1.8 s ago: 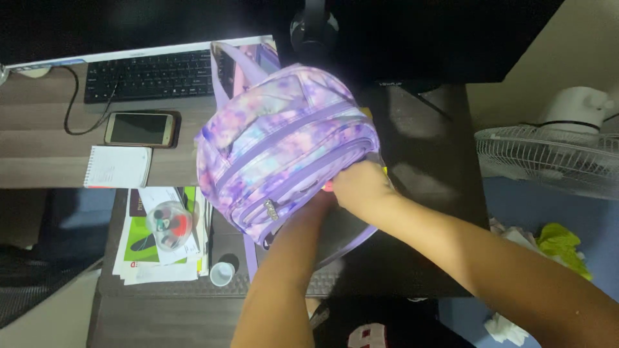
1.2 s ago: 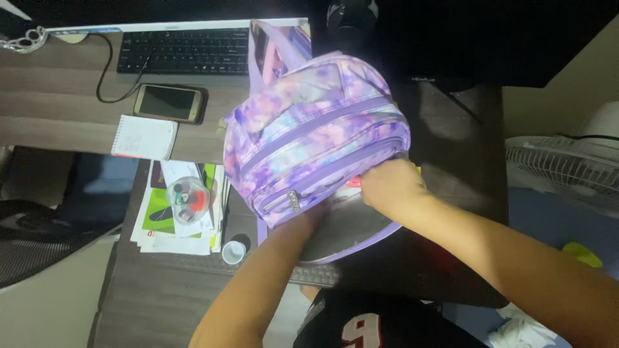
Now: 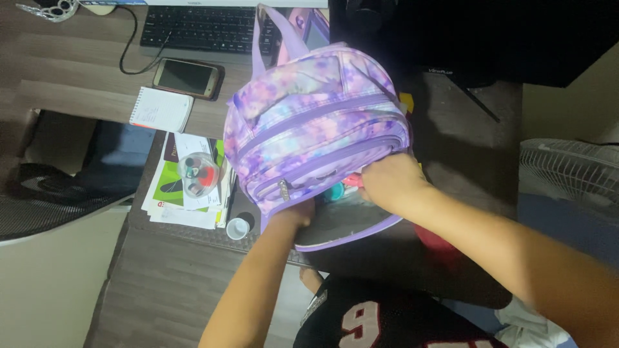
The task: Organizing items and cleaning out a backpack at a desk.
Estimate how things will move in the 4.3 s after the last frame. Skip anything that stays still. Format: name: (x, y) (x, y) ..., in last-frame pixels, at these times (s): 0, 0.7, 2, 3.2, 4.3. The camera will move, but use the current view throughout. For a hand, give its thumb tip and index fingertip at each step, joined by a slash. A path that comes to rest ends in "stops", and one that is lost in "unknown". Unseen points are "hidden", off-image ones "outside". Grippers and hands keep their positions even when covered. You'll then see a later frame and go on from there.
purple tie-dye backpack: (317, 145) (321, 130) (334, 118) (316, 119) (330, 118)
yellow snack wrapper: (421, 167) (429, 194) (434, 134) (455, 167) hidden
left hand: (309, 196)/(314, 183) (311, 217)/(302, 213) (325, 203)/(318, 186) (311, 207)/(276, 179) (298, 213)/(292, 177)
right hand: (367, 196)/(381, 189) (358, 198)/(373, 190) (417, 70)/(418, 74) (417, 125)/(418, 132) (309, 180)/(317, 174)

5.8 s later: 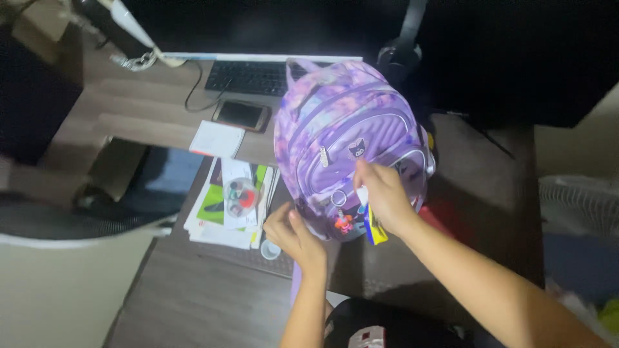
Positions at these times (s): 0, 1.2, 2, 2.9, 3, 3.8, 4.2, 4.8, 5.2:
purple tie-dye backpack: (350, 147) (366, 148) stops
yellow snack wrapper: (372, 222) (396, 288) (489, 203) (528, 146) (528, 146) (528, 146) (528, 146) (528, 146) hidden
small white plastic cup: (270, 249) (285, 253) (373, 260) (463, 168) (472, 161) (496, 166) (496, 166) (496, 166) hidden
red portable speaker: (445, 220) (445, 220) (445, 220) (445, 220) (445, 220) (445, 220) (509, 207) (506, 189) outside
left hand: (296, 212)/(283, 207) (302, 271)/(272, 256) (375, 276)/(370, 268) (460, 186)/(446, 164) (465, 178)/(457, 156) (462, 200)/(471, 187) (453, 231)/(466, 220) (448, 231)/(408, 190) (150, 278)/(120, 261)
right hand: (355, 169)/(354, 191) (372, 241)/(376, 245) (457, 188)/(453, 182) (491, 152)/(489, 142) (494, 153)/(498, 144) (486, 172)/(494, 162) (470, 188)/(464, 188) (446, 167)/(426, 164) (235, 307)/(203, 252)

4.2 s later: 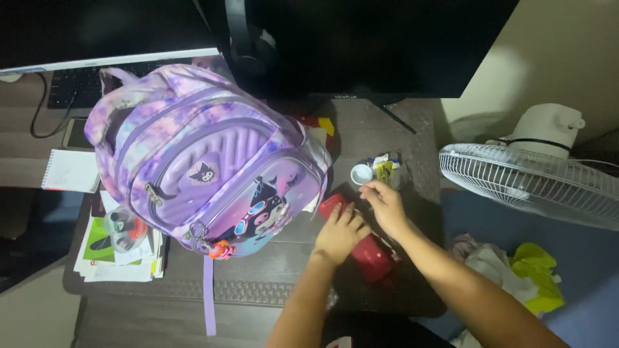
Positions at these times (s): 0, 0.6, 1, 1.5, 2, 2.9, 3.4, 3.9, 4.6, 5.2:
red portable speaker: (360, 242) (226, 271) outside hidden hidden hidden hidden hidden hidden hidden
left hand: (353, 238)/(365, 225) (273, 296)/(239, 242) outside unknown
right hand: (366, 191)/(362, 190) (282, 209)/(263, 204) outside outside unknown

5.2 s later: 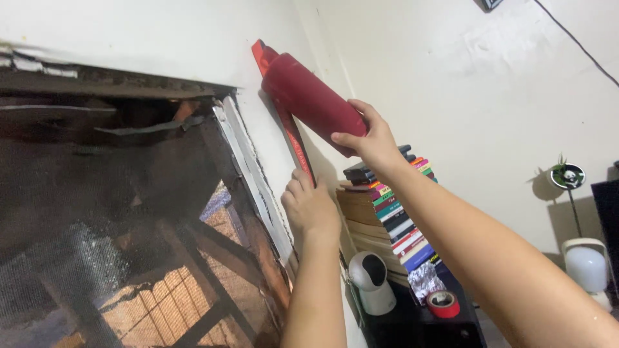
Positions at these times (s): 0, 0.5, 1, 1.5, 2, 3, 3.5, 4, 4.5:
red portable speaker: (315, 103) (311, 102) (321, 88) (323, 93) (327, 91) (319, 83) (300, 105) (290, 109) (281, 124)
red lanyard with ID card: (298, 150) (295, 142) (292, 150) (305, 172) (279, 164) (293, 158) (288, 160) (291, 168) (287, 172)
left hand: (320, 195)/(315, 177) (314, 173)/(292, 147) (309, 151)/(281, 127) (290, 116)/(282, 97) (256, 87)/(235, 48) (278, 128)/(259, 99) (299, 164)/(277, 137) (328, 215)/(306, 188) (379, 258)/(369, 246)
right hand: (334, 134)/(347, 101) (327, 133)/(343, 102) (345, 110)/(350, 79) (346, 118)/(352, 88) (348, 121)/(357, 87) (343, 110)/(345, 80) (313, 142)/(326, 118) (309, 168)/(321, 138) (366, 239)/(361, 225)

